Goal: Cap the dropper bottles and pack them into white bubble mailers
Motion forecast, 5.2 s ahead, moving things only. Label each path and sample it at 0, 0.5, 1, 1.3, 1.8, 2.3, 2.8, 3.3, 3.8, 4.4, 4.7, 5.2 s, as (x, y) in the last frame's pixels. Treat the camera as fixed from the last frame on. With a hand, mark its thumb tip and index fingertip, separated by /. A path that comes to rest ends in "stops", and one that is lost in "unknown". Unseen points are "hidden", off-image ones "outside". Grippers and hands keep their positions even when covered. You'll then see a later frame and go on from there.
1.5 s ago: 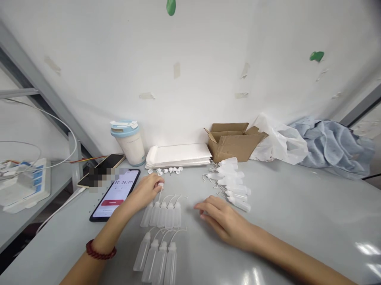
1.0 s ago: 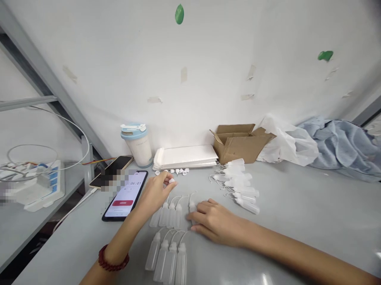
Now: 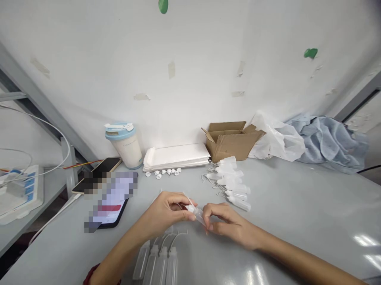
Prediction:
translucent dropper bottle: (201, 216) (204, 213) (204, 210) (205, 208) (207, 210) (208, 209) (210, 209) (208, 209) (209, 211) (209, 211) (233, 168) (230, 164)
small white needle cap: (190, 208) (194, 209) (195, 207) (196, 208) (199, 211) (200, 208) (202, 209) (199, 208) (200, 210) (201, 212) (223, 170) (220, 168)
left hand: (198, 217)/(197, 213) (201, 212)/(201, 219) (201, 209)/(193, 228) (201, 212)/(195, 225) (204, 218)/(204, 219) (204, 212)/(204, 219) (203, 214)/(204, 223) (204, 205)/(202, 228) (205, 213)/(201, 234) (204, 213)/(196, 233) (160, 180)/(163, 175) (150, 184)/(164, 177)
right hand: (209, 226)/(210, 232) (208, 213)/(210, 214) (208, 209)/(212, 210) (209, 205)/(212, 207) (209, 203)/(214, 205) (211, 203)/(216, 207) (210, 202)/(214, 213) (210, 206)/(206, 211) (210, 199)/(216, 214) (208, 198)/(215, 214) (229, 169)/(228, 166) (234, 162)/(230, 160)

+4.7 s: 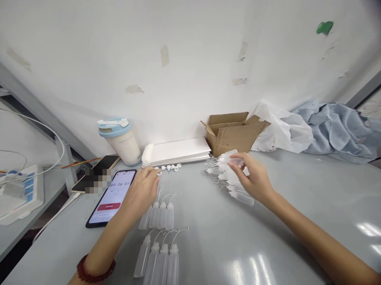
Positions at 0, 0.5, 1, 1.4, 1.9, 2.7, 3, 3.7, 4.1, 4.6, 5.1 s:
translucent dropper bottle: (234, 162) (231, 158) (225, 159) hidden hidden hidden hidden hidden hidden hidden hidden
translucent dropper bottle: (173, 265) (173, 265) (173, 265) (173, 265) (173, 265) (194, 240) (203, 211) (200, 206) (201, 204) (201, 208) (205, 206)
small white needle cap: hidden hidden hidden hidden (160, 174) (157, 179) (167, 179) (191, 202) (192, 204) (191, 207) (194, 204)
left hand: (158, 177)/(162, 172) (149, 181)/(163, 173) (149, 184)/(165, 171) (154, 175)/(164, 169) (155, 178)/(165, 173) (160, 179)/(160, 181) (174, 179)/(168, 183) (195, 208)/(195, 205) (193, 207)/(193, 209) (194, 211)/(196, 212) (197, 210)/(201, 210)
right hand: (230, 163)/(230, 160) (235, 156)/(231, 153) (232, 162)/(226, 158) (211, 193)/(203, 191) outside/(172, 275) (206, 249)/(190, 246) (203, 221)/(197, 217) (208, 217)/(203, 221) (209, 209)/(206, 212) (206, 203)/(207, 207) (208, 199)/(208, 204)

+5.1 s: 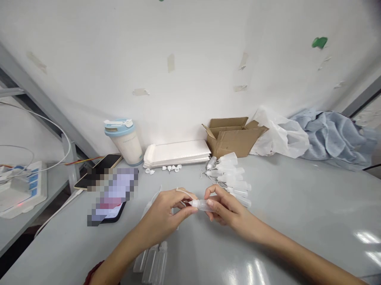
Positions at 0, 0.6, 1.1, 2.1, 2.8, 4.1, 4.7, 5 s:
translucent dropper bottle: (204, 205) (205, 204) (208, 203) (212, 190) (226, 162) hidden hidden hidden
translucent dropper bottle: (169, 215) (169, 215) (169, 215) (169, 215) (169, 215) (194, 197) (199, 207) (203, 207)
small white needle cap: (194, 203) (195, 203) (197, 203) (203, 190) hidden hidden hidden hidden
small white needle cap: hidden hidden hidden hidden hidden (172, 178) (192, 196) (193, 196)
left hand: (197, 209)/(201, 209) (199, 207)/(200, 207) (198, 200)/(194, 222) (188, 193)/(191, 188) (154, 175)/(159, 174) (175, 177)/(174, 184) (192, 192)/(196, 195) (194, 194)/(196, 200)
right hand: (208, 198)/(207, 203) (209, 197)/(208, 203) (211, 205)/(206, 199) (213, 186)/(211, 194) (231, 165)/(223, 156) (193, 206)/(188, 206) (204, 214)/(208, 212) (202, 209)/(212, 207)

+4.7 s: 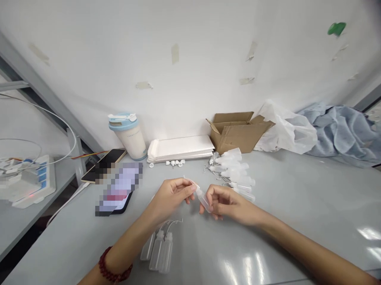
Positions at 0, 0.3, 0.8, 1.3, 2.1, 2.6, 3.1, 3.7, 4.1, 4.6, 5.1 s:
translucent dropper bottle: (204, 201) (207, 201) (211, 196) (211, 196) (211, 197) (210, 194) (213, 194) (213, 197) (210, 198) (231, 157) (228, 157)
small white needle cap: (197, 190) (198, 190) (201, 195) (203, 197) (203, 196) (202, 194) (203, 194) (205, 198) (202, 199) (219, 160) hidden
left hand: (197, 186)/(201, 189) (199, 188)/(201, 194) (203, 199)/(202, 197) (204, 200)/(206, 199) (206, 197)/(205, 201) (204, 198)/(204, 208) (206, 195)/(205, 212) (207, 198)/(205, 213) (208, 202)/(200, 220) (149, 167)/(151, 162) (154, 171)/(159, 167)
right hand: (209, 207)/(213, 206) (207, 203)/(217, 201) (212, 188)/(223, 193) (212, 187)/(224, 195) (213, 187)/(223, 194) (215, 191)/(214, 200) (212, 193)/(208, 194) (211, 191)/(209, 200) (211, 190)/(216, 206) (238, 157)/(232, 150) (245, 155)/(233, 149)

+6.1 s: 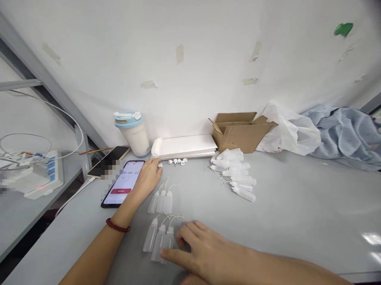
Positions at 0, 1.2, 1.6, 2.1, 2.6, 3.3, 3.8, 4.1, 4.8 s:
translucent dropper bottle: (166, 245) (202, 202) (208, 202) (209, 199) (208, 202) (210, 199) (210, 194) (211, 196) (211, 198)
small white needle cap: (160, 165) (196, 193) (200, 198) (201, 194) (201, 198) (200, 197) (201, 192) (205, 195) (205, 196)
left hand: (160, 166)/(162, 161) (198, 197)/(199, 199) (202, 204)/(201, 206) (205, 199)/(202, 210) (203, 193)/(197, 216) (206, 201)/(203, 204) (203, 189)/(198, 208) (205, 198)/(206, 206) (206, 199)/(200, 214)
right hand: outside/(162, 253) (207, 205)/(209, 211) (209, 195)/(212, 199) (211, 191)/(215, 195) (213, 190)/(215, 194) (212, 189)/(216, 192) (206, 198)/(203, 195) (210, 188)/(220, 207) (210, 189)/(220, 206)

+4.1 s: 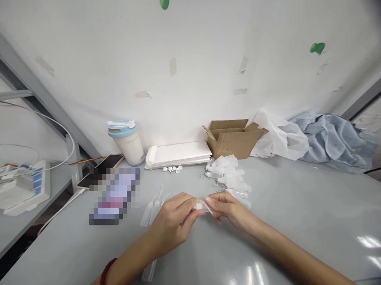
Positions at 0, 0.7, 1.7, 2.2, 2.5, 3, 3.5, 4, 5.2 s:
translucent dropper bottle: (205, 206) (205, 207) (226, 163) (227, 163) hidden hidden hidden hidden hidden
translucent dropper bottle: hidden hidden (163, 215) (163, 215) (163, 215) (163, 215) (164, 211) (205, 188) (198, 210)
small white needle cap: hidden hidden (180, 168) (181, 181) (188, 187) (174, 180) (163, 179) (168, 182) (190, 210)
left hand: (199, 208)/(200, 216) (201, 209)/(194, 225) (176, 173)/(183, 171) (179, 182)/(186, 184) (190, 188)/(191, 190) (175, 179)/(177, 180) (163, 179)/(167, 177) (172, 182)/(174, 181) (199, 217)/(187, 217)
right hand: (204, 197)/(215, 216) (204, 198)/(215, 215) (231, 167)/(224, 160) (230, 169)/(225, 165) (218, 185)/(212, 181) (187, 227)/(179, 216) (163, 222)/(164, 221) (204, 193)/(202, 196) (201, 210)/(203, 212)

